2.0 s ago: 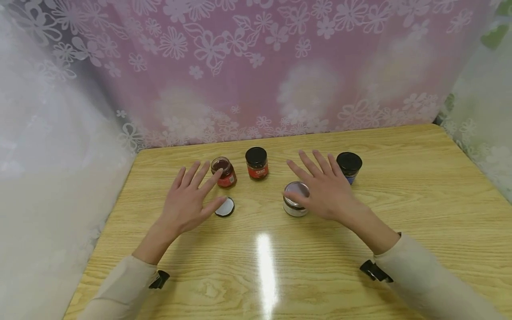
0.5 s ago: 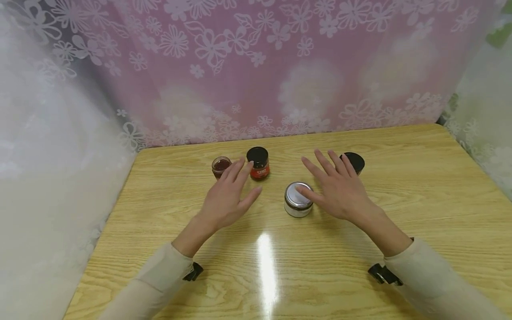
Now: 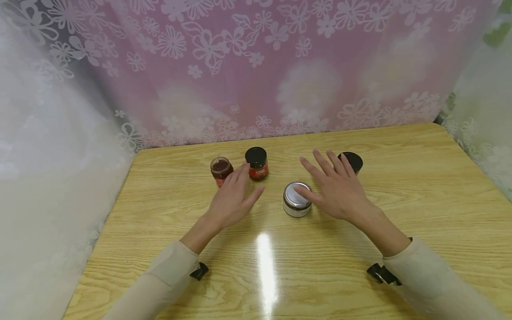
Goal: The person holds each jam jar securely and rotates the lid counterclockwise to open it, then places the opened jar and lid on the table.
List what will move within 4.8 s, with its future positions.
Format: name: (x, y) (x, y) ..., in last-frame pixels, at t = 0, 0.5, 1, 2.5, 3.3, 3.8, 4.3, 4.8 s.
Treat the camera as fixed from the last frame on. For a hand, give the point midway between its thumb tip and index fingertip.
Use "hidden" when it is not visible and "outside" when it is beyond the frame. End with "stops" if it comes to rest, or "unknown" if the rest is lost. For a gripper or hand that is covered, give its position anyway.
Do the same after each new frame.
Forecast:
black jar lid with white inside: (256, 156) (256, 156) (256, 156) (258, 155) (258, 158) (258, 158) (260, 160) (262, 164)
left hand: (262, 175) (262, 172) (260, 170) (267, 166) (266, 169) (270, 169) (270, 170) (272, 174)

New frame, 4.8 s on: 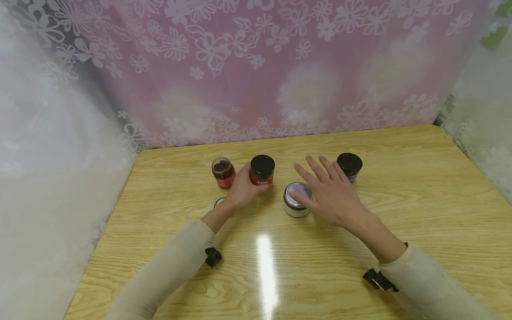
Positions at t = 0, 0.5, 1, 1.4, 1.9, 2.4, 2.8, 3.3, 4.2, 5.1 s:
glass jam jar with bright red label: (262, 175) (259, 182) (259, 190) (261, 198) (263, 203) (266, 210) (263, 208) (266, 214) (266, 216) (265, 222)
black jar lid with white inside: (262, 164) (261, 170) (263, 176) (267, 185) (271, 191) (275, 197) (274, 196) (278, 201) (280, 202) (279, 208)
left hand: (273, 174) (270, 182) (271, 190) (273, 200) (275, 206) (276, 212) (277, 212) (277, 217) (277, 220) (278, 227)
right hand: (299, 179) (288, 182) unknown

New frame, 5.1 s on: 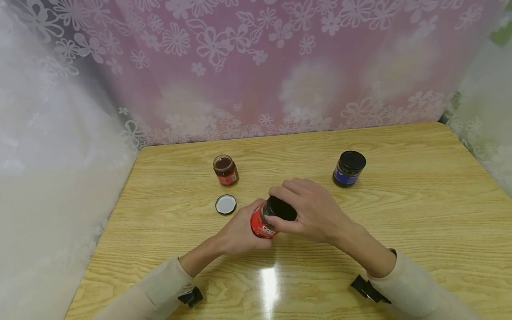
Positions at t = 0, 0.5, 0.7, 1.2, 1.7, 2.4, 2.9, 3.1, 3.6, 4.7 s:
glass jam jar with bright red label: (267, 220) (266, 224) (264, 224) (263, 225) (264, 226) (261, 225) (262, 218) (260, 211) (254, 196) (252, 177)
black jar lid with white inside: (282, 207) (280, 211) (279, 211) (277, 213) (280, 216) (277, 214) (285, 204) (291, 201) stops
left hand: (281, 226) (279, 228) (278, 229) (277, 230) (279, 231) (275, 233) (274, 226) (273, 220) (266, 203) (264, 182)
right hand: (274, 207) (272, 211) (272, 212) (271, 214) (275, 222) (276, 216) (285, 207) (291, 203) (295, 202) (297, 203)

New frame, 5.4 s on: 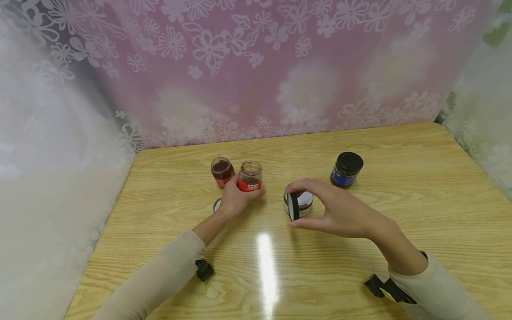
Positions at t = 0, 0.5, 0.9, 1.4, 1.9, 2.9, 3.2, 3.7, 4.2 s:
glass jam jar with bright red label: (250, 177) (254, 175) (258, 174) (260, 170) stops
left hand: (264, 182) (264, 181) (267, 180) (268, 176) (267, 174) (271, 174) (271, 174) (270, 176) (261, 186)

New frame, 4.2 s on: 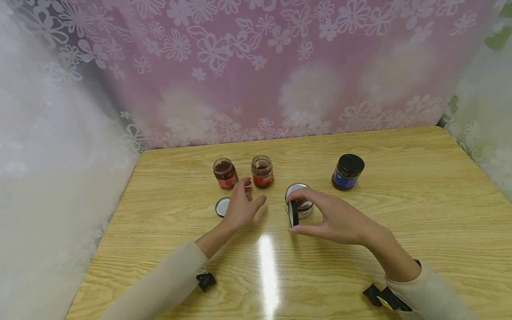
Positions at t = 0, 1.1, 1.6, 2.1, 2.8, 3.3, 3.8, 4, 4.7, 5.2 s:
black jar lid with white inside: (293, 213) (272, 207) (262, 211) (256, 206) (254, 202) (254, 200) (260, 197) (262, 201) stops
squat jar with silver lid: (300, 201) (300, 201) (300, 196) (300, 196) (300, 197) (301, 196) (307, 194) stops
left hand: (263, 186) (207, 194) (205, 196) (203, 198) (200, 196) (199, 197) stops
right hand: (294, 215) (272, 207) (265, 211) (258, 206) (258, 200) (259, 198) (265, 195) (266, 198) (267, 202) (269, 202)

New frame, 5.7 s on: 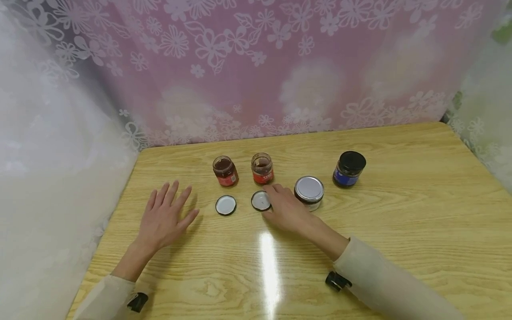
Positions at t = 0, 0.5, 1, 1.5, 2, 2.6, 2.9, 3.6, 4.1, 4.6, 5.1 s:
right hand: (269, 199) (267, 194) (292, 175) (315, 171) (332, 169) (340, 173) (344, 176) unknown

